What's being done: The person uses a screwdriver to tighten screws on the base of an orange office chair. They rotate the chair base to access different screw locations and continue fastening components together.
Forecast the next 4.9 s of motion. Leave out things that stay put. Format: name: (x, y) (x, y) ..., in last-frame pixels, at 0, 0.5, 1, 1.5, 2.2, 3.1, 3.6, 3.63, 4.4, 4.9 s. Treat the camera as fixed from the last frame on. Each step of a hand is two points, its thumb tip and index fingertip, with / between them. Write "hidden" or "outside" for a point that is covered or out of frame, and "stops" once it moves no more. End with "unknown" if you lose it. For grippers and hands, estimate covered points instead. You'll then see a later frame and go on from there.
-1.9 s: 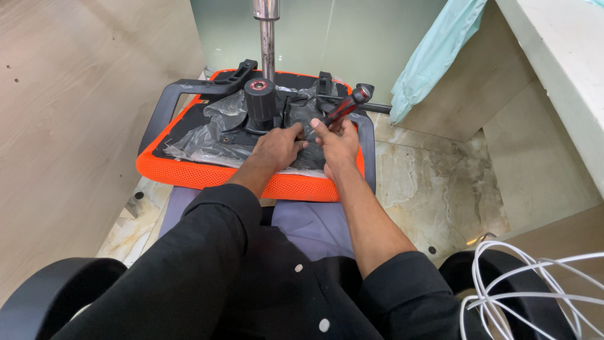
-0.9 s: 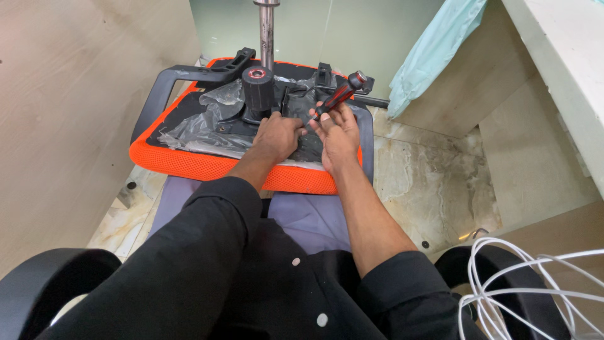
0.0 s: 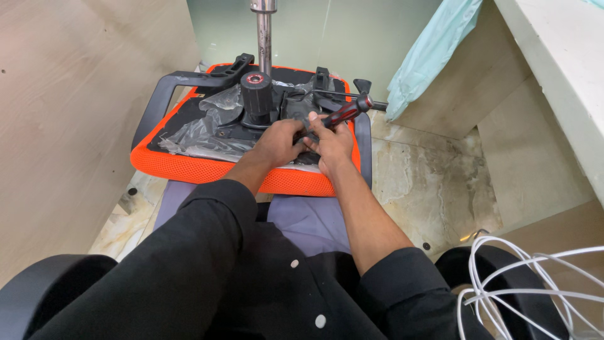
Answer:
red and black screwdriver: (339, 116) (332, 108) (324, 101) (332, 111) (333, 108) (331, 108) (329, 108) (331, 109) (327, 107) (332, 112)
left hand: (305, 145)/(302, 133) (303, 133)/(303, 129) (299, 133)/(302, 124) (302, 139)/(302, 132) (301, 134)/(302, 129) (302, 133)/(299, 129) (301, 139)/(299, 130) stops
right hand: (311, 116)/(317, 119) (315, 119)/(323, 108) (314, 119)/(317, 107) (304, 118)/(313, 111) (314, 118)/(321, 107) (314, 120)/(325, 107) (310, 119)/(321, 108) stops

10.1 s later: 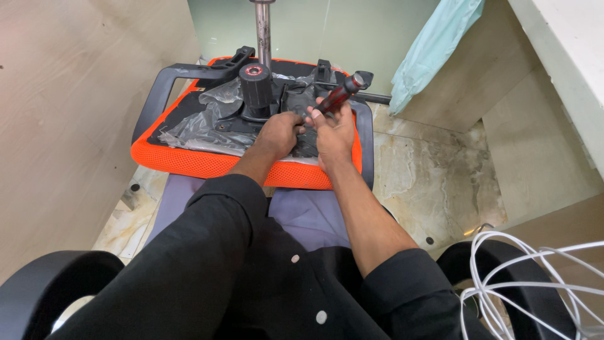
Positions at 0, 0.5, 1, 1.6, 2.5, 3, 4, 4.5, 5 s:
right hand: (314, 112)/(327, 98) (311, 116)/(318, 101) (309, 113)/(322, 98) (309, 111)/(320, 108) (308, 109)/(317, 109) (304, 113)/(315, 108) (308, 111)/(321, 100) stops

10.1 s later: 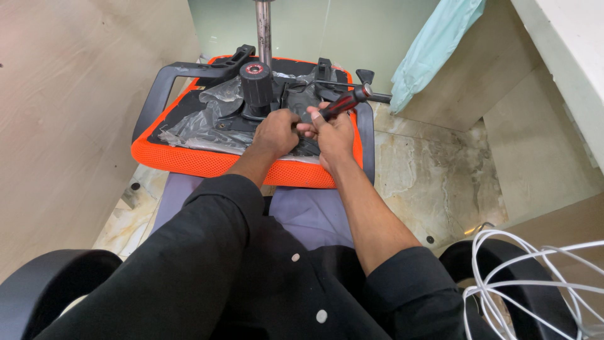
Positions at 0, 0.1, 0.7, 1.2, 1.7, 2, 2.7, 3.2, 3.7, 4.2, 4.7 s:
left hand: (294, 132)/(300, 123) (292, 134)/(299, 125) (299, 131)/(297, 127) (294, 132)/(300, 127) (301, 131)/(298, 128) (301, 135)/(296, 131) (303, 134)/(297, 128) (300, 136)/(295, 133) (298, 138)/(296, 134) (237, 131)/(229, 124) (181, 131)/(161, 148)

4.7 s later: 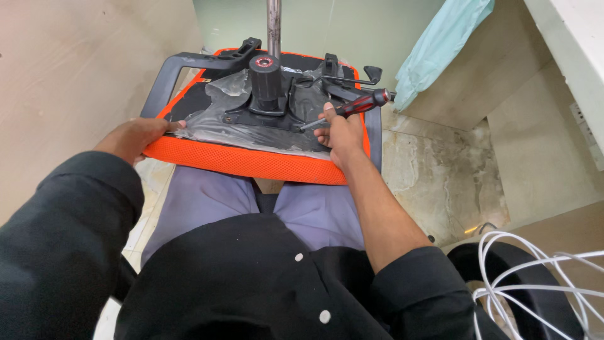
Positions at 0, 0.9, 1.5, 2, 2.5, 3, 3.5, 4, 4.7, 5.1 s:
red and black screwdriver: (349, 109) (357, 115) (361, 106) (359, 61) (352, 80) (344, 80) (342, 82) (337, 77) (322, 82) (332, 92)
orange office chair: (265, 113) (263, 116) (256, 107) (254, 93) (258, 104) (258, 102) (257, 113) (262, 117) stops
left hand: (186, 123)/(166, 140) (267, 92)/(267, 38) (282, 86)/(278, 61) (285, 89)/(274, 66) (277, 77)/(281, 67) (281, 100)/(271, 72) (279, 114)/(260, 79) (281, 130)/(265, 134) (294, 134)/(289, 127) (287, 134)/(291, 129)
right hand: (329, 104)/(332, 110) (339, 110)/(340, 116) (341, 99)/(343, 107) (341, 56)/(338, 67) (336, 70)/(337, 82) (325, 72)/(329, 83) (321, 74)/(325, 84) (315, 76)/(322, 84) (310, 95)/(313, 89) (312, 93)/(320, 88)

